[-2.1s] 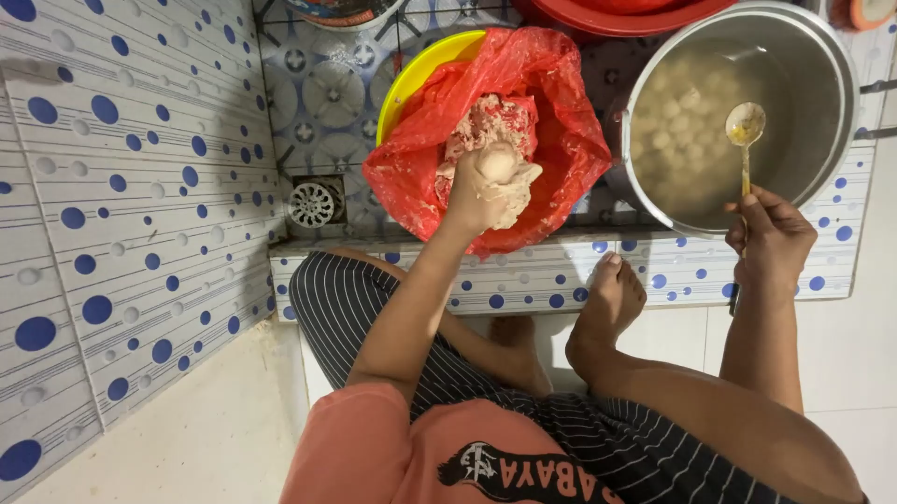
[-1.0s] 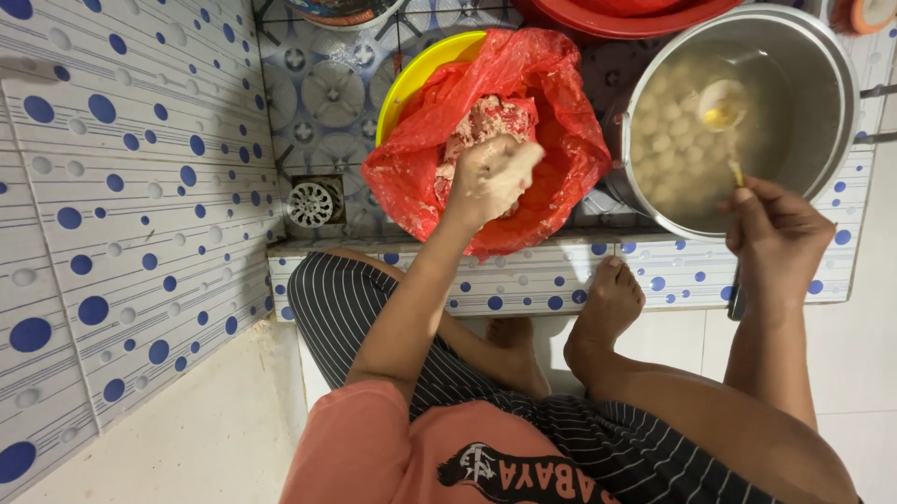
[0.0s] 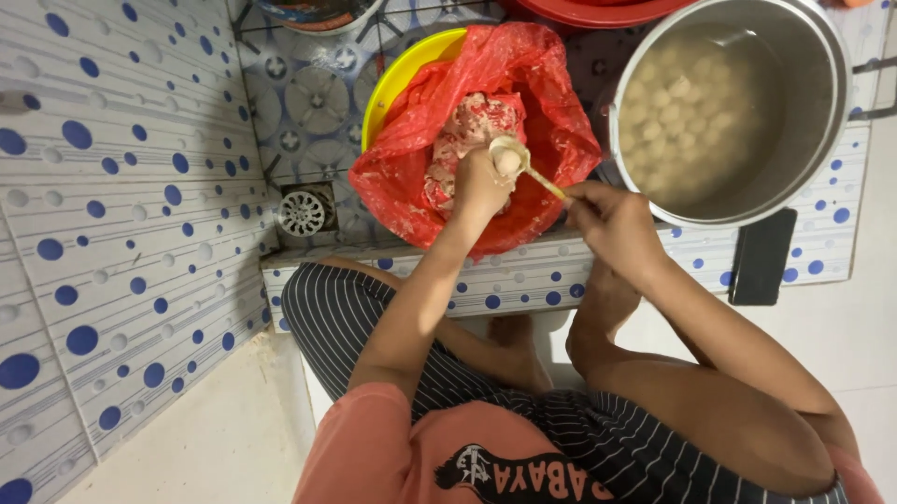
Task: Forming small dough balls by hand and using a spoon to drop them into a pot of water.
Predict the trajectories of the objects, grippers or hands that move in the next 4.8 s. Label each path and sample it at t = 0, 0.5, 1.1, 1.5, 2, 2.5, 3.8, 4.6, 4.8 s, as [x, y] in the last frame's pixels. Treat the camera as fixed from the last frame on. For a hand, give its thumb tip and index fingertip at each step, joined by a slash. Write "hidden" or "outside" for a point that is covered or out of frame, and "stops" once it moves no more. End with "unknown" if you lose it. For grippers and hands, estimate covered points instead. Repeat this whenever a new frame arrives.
gold metal spoon: [533, 172] [704, 128] [770, 103] [729, 125] [694, 130] [712, 133] [669, 134] [680, 137] [677, 135]
lump of pale dough: [488, 171] [486, 162] [474, 166] [475, 158] [487, 175] [497, 195] [506, 166] [511, 162] [508, 169]
small dough ball: [507, 162] [694, 107] hidden hidden hidden hidden hidden hidden hidden
small dough ball: hidden hidden hidden hidden [479, 149] [487, 175] hidden hidden [495, 146]
left hand: [514, 173]/[509, 164] [503, 163]/[486, 161] [478, 196]/[461, 191] [470, 133]/[471, 127] [516, 159]/[502, 143] [520, 189]/[512, 177] [533, 138]/[516, 126] [540, 157]/[535, 131] [537, 161]/[521, 148]
right hand: [567, 202]/[556, 196] [718, 170]/[715, 167] [767, 154]/[763, 132] [733, 177]/[729, 166] [703, 177]/[699, 173] [719, 185]/[716, 174] [679, 185]/[678, 173] [693, 187]/[690, 182] [690, 188]/[688, 179]

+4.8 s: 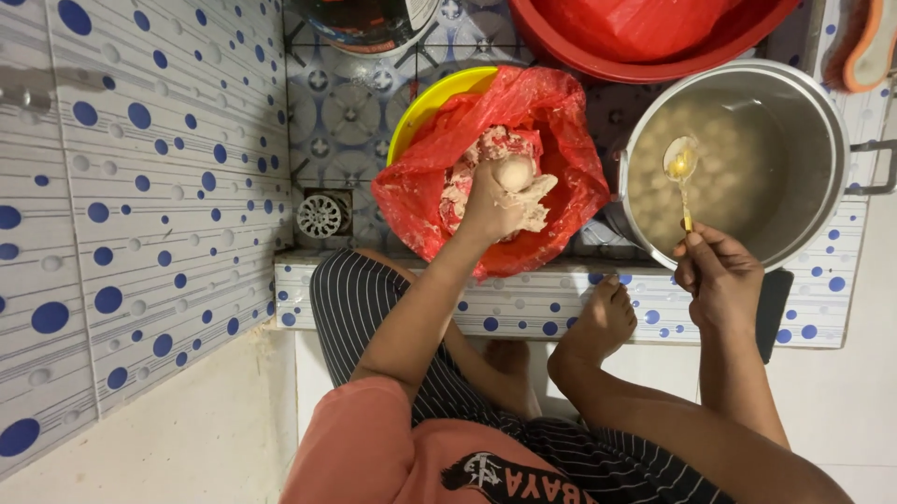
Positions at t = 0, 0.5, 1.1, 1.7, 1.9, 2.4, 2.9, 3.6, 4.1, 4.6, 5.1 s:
gold metal spoon: [683, 185] [619, 192] [558, 199] [705, 188] [751, 181] [764, 169] [726, 181] [683, 196] [679, 199] [682, 197] [673, 189]
lump of pale dough: [523, 196] [525, 196] [511, 196] [504, 188] [502, 186] [491, 182] [490, 180] [495, 178] [511, 205] [513, 207] [507, 201]
small dough ball: [513, 174] [521, 178] [532, 184] [696, 162] [740, 162] hidden hidden hidden hidden hidden hidden
left hand: [550, 192]/[537, 178] [531, 172]/[542, 170] [546, 193]/[543, 192] [522, 188]/[516, 187] [516, 189]/[506, 193] [479, 208]/[472, 211] [483, 158]/[490, 148] [507, 149]/[511, 160] [529, 200]/[513, 194] [528, 209]/[532, 191] [529, 190]/[523, 181]
right hand: [691, 235]/[689, 226] [655, 238]/[652, 224] [589, 233]/[580, 226] [721, 227]/[712, 226] [758, 209]/[760, 200] [761, 215]/[760, 195] [732, 224]/[728, 216] [693, 242]/[691, 233] [690, 244]/[687, 237] [693, 244]/[689, 235] [686, 236]/[682, 225]

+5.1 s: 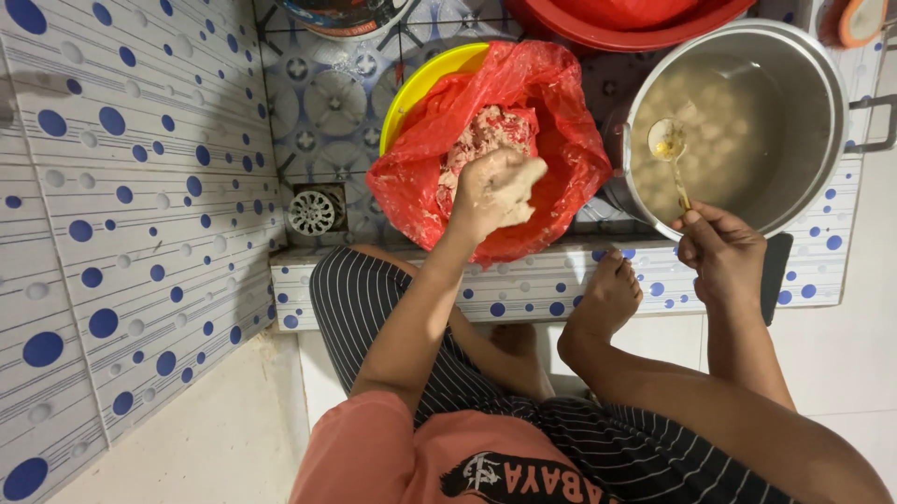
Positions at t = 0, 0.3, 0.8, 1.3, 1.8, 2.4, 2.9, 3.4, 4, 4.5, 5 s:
gold metal spoon: [674, 165] [660, 166] [607, 159] [550, 169] [541, 197] [686, 132] [568, 203] [558, 215] [565, 219] [569, 215] [570, 213]
lump of pale dough: [507, 189] [509, 197] [512, 188] [517, 196] [497, 179] [490, 175] [512, 188] [507, 169] [470, 155] [501, 185] [505, 178]
small dough ball: [504, 177] [501, 177] [507, 175] [508, 172] [517, 179] [668, 122] hidden hidden hidden hidden hidden
left hand: [529, 176]/[522, 168] [532, 192]/[521, 180] [515, 156]/[530, 160] [547, 185]/[533, 176] [521, 183]/[515, 175] [503, 170]/[498, 178] [524, 160]/[510, 180] [541, 162]/[530, 155] [448, 117]/[476, 146] [526, 167]/[511, 168] [524, 152]/[528, 141]
right hand: [690, 212]/[685, 201] [679, 212]/[674, 202] [645, 206]/[639, 191] [599, 211]/[588, 203] [579, 224]/[571, 214] [695, 169]/[697, 162] [601, 227]/[595, 218] [594, 238]/[586, 231] [598, 244]/[593, 237] stops

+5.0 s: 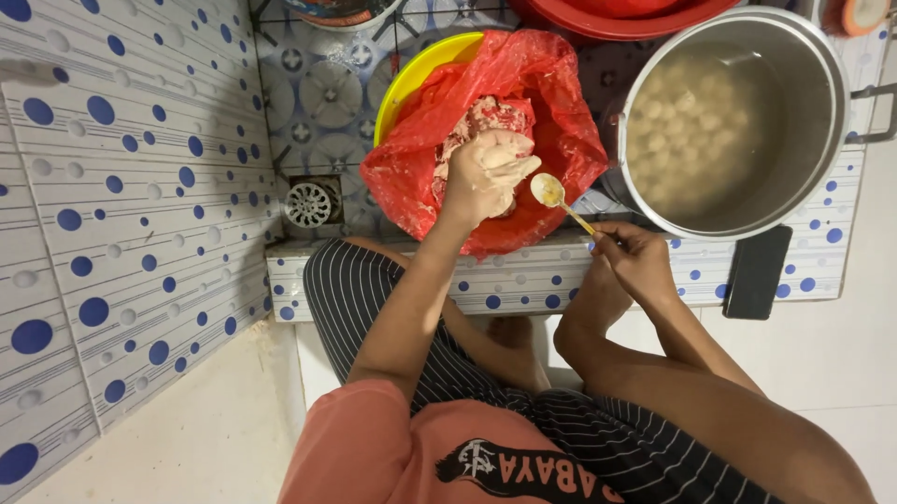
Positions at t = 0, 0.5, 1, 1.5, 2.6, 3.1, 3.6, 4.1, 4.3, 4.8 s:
gold metal spoon: [566, 207] [567, 203] [569, 153] [541, 175] [632, 183] [563, 207] [580, 203] [590, 192] [589, 193] [597, 187]
lump of pale dough: [499, 171] [494, 167] [514, 184] [498, 177] [508, 180] [524, 169] [507, 178] [510, 171] [511, 178] [509, 169]
small dough ball: [494, 160] [501, 163] [509, 166] [517, 166] hidden hidden hidden hidden hidden hidden
left hand: [518, 145]/[523, 134] [515, 147]/[509, 156] [534, 172]/[524, 163] [524, 171]/[520, 176] [531, 152]/[503, 163] [570, 179]/[561, 169] [536, 162]/[508, 173] [523, 159]/[523, 164] [530, 161]/[527, 163] [537, 169]/[530, 149]
right hand: [596, 236]/[590, 228] [602, 233]/[594, 225] [615, 198]/[605, 185] [578, 211]/[570, 205] [670, 221]/[667, 209] [595, 227]/[586, 223] [617, 235]/[611, 225] [624, 225]/[618, 217] stops

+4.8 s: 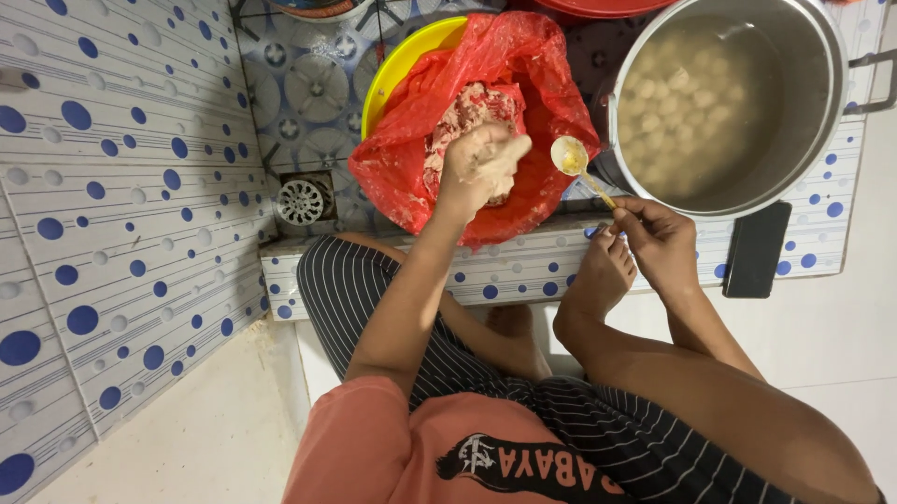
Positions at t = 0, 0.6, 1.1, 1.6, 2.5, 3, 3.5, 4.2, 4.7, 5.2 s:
gold metal spoon: [586, 175] [588, 175] [589, 174] [571, 143] [532, 178] [723, 145] [576, 187] [551, 215] [569, 193] [570, 191]
lump of pale dough: [495, 161] [490, 159] [496, 172] [504, 171] [487, 171] [473, 152] [496, 171] [482, 153] [484, 146] [475, 152]
small dough ball: hidden hidden [488, 156] [496, 158] [509, 163] [707, 128] hidden hidden hidden hidden
left hand: [523, 159]/[515, 139] [511, 158]/[503, 145] [504, 148]/[504, 146] [522, 163]/[516, 159] [509, 172]/[507, 169] [484, 147]/[478, 151] [521, 190]/[490, 155] [518, 145]/[503, 137] [509, 143]/[494, 134] [495, 133]/[500, 127]
right hand: [619, 211]/[613, 201] [621, 213]/[616, 201] [623, 212]/[618, 202] [621, 186]/[609, 178] [573, 206]/[562, 201] [740, 175]/[743, 166] [609, 215]/[602, 204] [589, 229]/[579, 225] [606, 222]/[598, 214] [606, 218]/[599, 209]

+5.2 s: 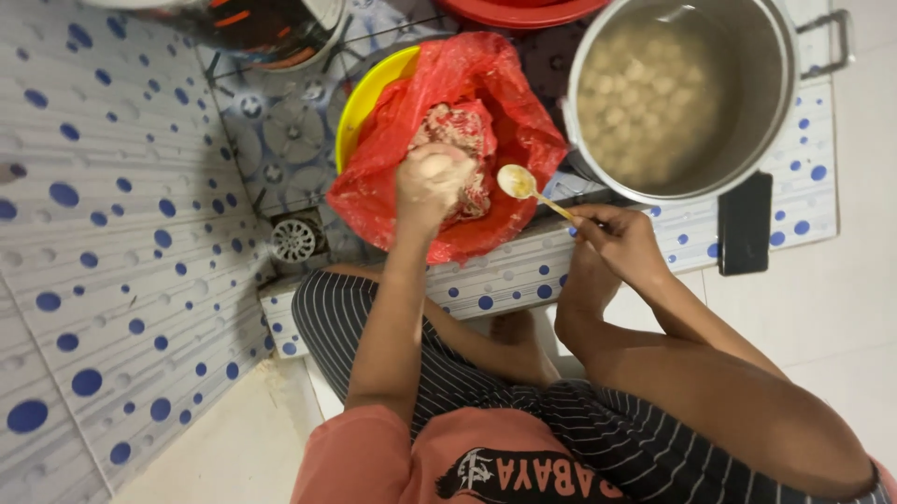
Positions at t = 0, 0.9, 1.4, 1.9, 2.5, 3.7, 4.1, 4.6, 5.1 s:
gold metal spoon: [538, 197] [539, 196] [537, 195] [540, 155] [494, 167] [697, 155] [659, 164] [661, 141] [542, 213]
lump of pale dough: [439, 174] [454, 188] [459, 181] [448, 181] [461, 194] [455, 175] [455, 174] [452, 174] [476, 185]
left hand: [453, 153]/[460, 147] [475, 170]/[458, 189] [496, 171]/[481, 143] [476, 154]/[470, 156] [495, 175]/[484, 174] [470, 181]/[455, 195] [469, 177]/[466, 184] [472, 170]/[463, 180] [500, 179]/[490, 153]
right hand: [577, 218]/[570, 210] [583, 220]/[574, 213] [578, 219]/[571, 210] [585, 187]/[578, 176] [551, 202]/[537, 193] [723, 187]/[714, 174] [694, 181]/[684, 173] [698, 172]/[694, 166] [588, 229]/[576, 219]

